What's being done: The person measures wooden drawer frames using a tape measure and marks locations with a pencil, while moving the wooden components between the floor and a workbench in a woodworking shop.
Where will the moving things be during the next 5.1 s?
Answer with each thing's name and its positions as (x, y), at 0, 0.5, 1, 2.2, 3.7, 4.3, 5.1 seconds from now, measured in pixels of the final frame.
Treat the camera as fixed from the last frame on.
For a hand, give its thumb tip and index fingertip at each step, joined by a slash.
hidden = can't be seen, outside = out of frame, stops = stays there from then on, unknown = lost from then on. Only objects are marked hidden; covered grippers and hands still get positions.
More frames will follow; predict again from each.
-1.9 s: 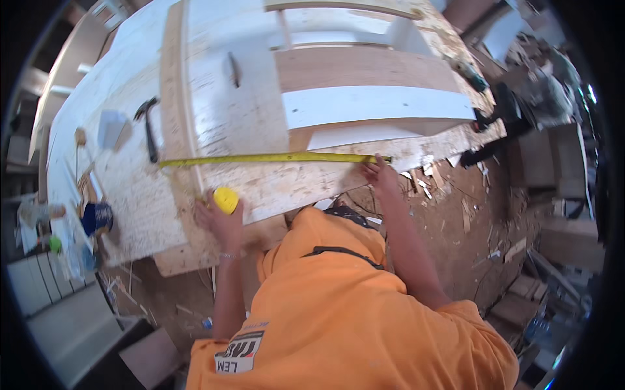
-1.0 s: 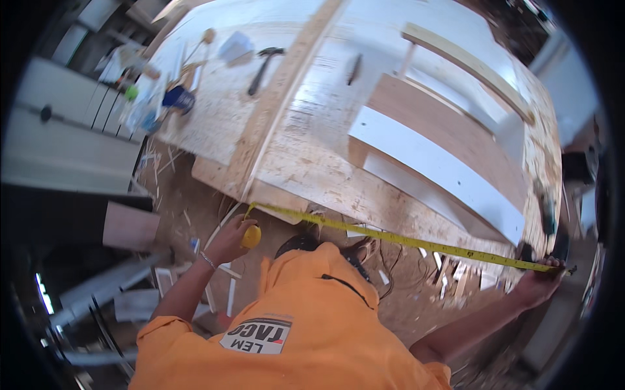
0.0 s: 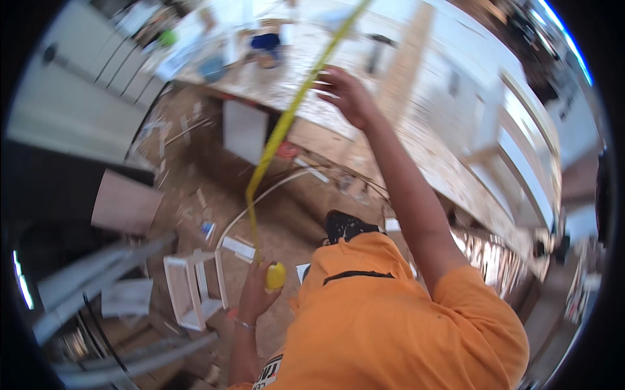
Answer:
yellow tape measure: (275, 276) (170, 174) (127, 164) (171, 62) hidden hidden (166, 62)
thin laminate edging strips: (262, 195) (262, 195) (262, 195) (262, 195) (262, 195) (259, 216) (239, 225)
left hand: (281, 288)/(269, 262) (200, 203)/(189, 175) (151, 199)/(146, 180) (174, 68)/(177, 58) (204, 221)/(207, 217) (195, 211)/(197, 209) (200, 231)/(201, 229)
right hand: (330, 70)/(319, 69) (205, 37)/(200, 43) (145, 72)/(144, 78) (185, 158)/(186, 162) (268, 216)/(271, 209) (267, 221)/(270, 219) (238, 233)/(242, 235)

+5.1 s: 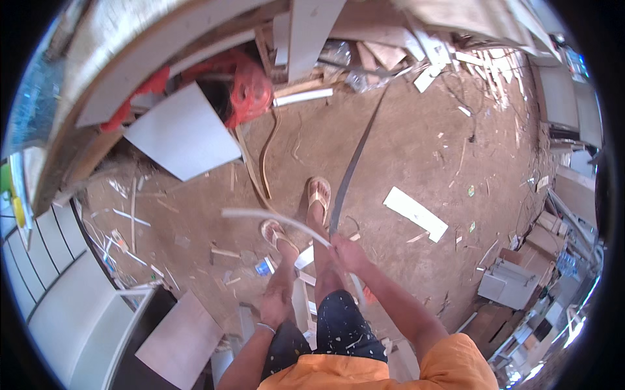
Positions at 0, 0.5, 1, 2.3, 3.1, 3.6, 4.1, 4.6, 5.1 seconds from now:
thin laminate edging strips: (322, 240) (383, 295) (466, 335) (519, 232) (589, 160) (577, 177) (581, 209) (593, 249) hidden
left hand: (288, 295)/(284, 290) (376, 232)/(403, 246) (461, 171)/(461, 181) (504, 103)/(489, 100) unknown
right hand: (330, 248)/(334, 244) (394, 328)/(400, 307) (460, 373)/(457, 366) (512, 298)/(511, 298) (578, 194)/(583, 176) (575, 197)/(579, 185) (584, 223)/(585, 213) unknown

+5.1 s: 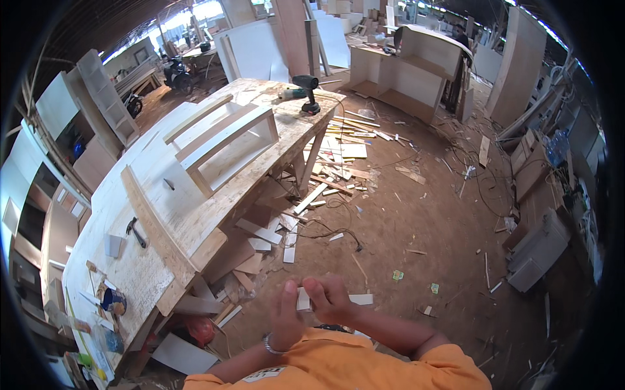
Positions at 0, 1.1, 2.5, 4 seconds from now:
thin laminate edging strips: (305, 299) (255, 259) (291, 261) (284, 300)
left hand: (288, 287)/(305, 289) (222, 227)/(238, 224) (289, 295)/(281, 271) (265, 286)/(282, 289)
right hand: (306, 282)/(294, 289) (275, 296)/(279, 257) (303, 284)/(314, 262) (293, 278)/(292, 300)

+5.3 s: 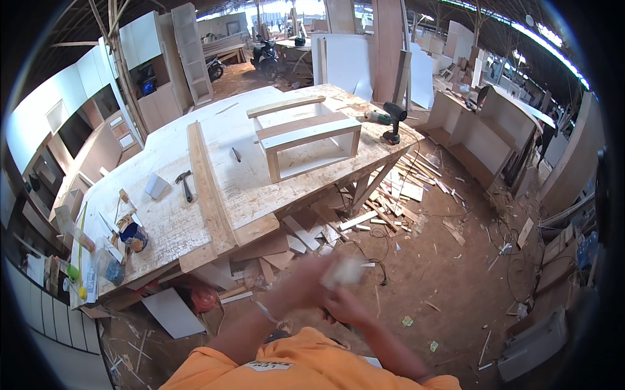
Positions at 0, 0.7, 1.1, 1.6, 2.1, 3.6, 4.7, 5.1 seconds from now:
thin laminate edging strips: (342, 278) (350, 256) (301, 243) (346, 267) (340, 310) (343, 273) (368, 289) (363, 275)
left hand: (340, 280)/(343, 264) (357, 266)/(354, 245) (305, 218)/(318, 223) (343, 298)/(342, 277) (330, 313)/(335, 302) (358, 267)/(349, 268) (382, 278)/(383, 285) (372, 260)/(372, 263)
right hand: (314, 298)/(316, 303) (356, 247)/(358, 225) (315, 274)/(310, 273) (357, 276)/(359, 272) (339, 319)/(345, 310) (364, 257)/(351, 264) (370, 298)/(361, 299) (381, 275)/(368, 272)

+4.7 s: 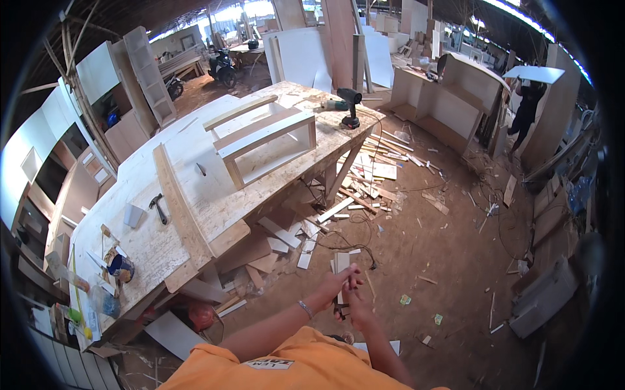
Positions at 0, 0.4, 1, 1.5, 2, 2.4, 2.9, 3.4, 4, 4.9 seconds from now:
thin laminate edging strips: (343, 278) (332, 265) (312, 260) (351, 289) (358, 281) (425, 339) hidden hidden hidden hidden
white and plywood drawer frame: (262, 138) (262, 138) (262, 138) (262, 138) (262, 138) (262, 138) (262, 138) (262, 138) (270, 128) (266, 130)
left hand: (353, 265)/(357, 272) (333, 249)/(335, 252) (320, 251)/(328, 248) (359, 291)/(366, 290) (332, 290)/(333, 282) (208, 362)/(210, 368) (221, 329)/(222, 330) (254, 214)/(255, 210) (247, 161)/(243, 140) (253, 165)/(244, 146)
right hand: (347, 287)/(340, 289) (353, 262)/(340, 261) (328, 267)/(322, 260) (356, 297)/(347, 287) (360, 291)/(357, 287) (412, 338)/(412, 340) (292, 283)/(293, 287) (366, 343)/(365, 346) (325, 148)/(326, 147) (339, 167)/(340, 171)

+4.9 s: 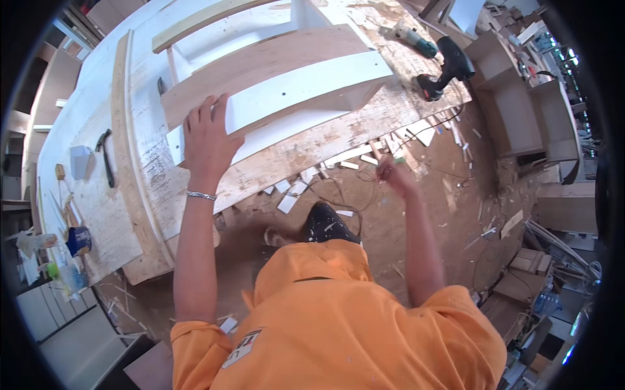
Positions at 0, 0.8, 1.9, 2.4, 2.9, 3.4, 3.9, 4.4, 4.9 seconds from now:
white and plywood drawer frame: (273, 78) (278, 72) (182, 179) stops
white and plywood drawer frame: hidden hidden (234, 374) (234, 374) (234, 374) (234, 374) (236, 372) (241, 362) (239, 378)
small green marker: (398, 161) (382, 89) (304, 220) (213, 324) (230, 378) (216, 357) (250, 375) outside (305, 374)
left hand: (232, 140)/(219, 99) (223, 146)/(215, 100) (250, 291)/(244, 290) (310, 321)/(306, 320) (346, 327)/(347, 331) outside (236, 387)/(232, 389) (242, 376)/(237, 376) outside/(229, 389)
right hand: (380, 157)/(378, 165) (366, 82)/(358, 77) (279, 241)/(281, 235) (215, 328)/(213, 328) (230, 380)/(233, 381) (220, 359)/(220, 358) (317, 365)/(321, 360) outside/(295, 386) (299, 374)/(302, 369)

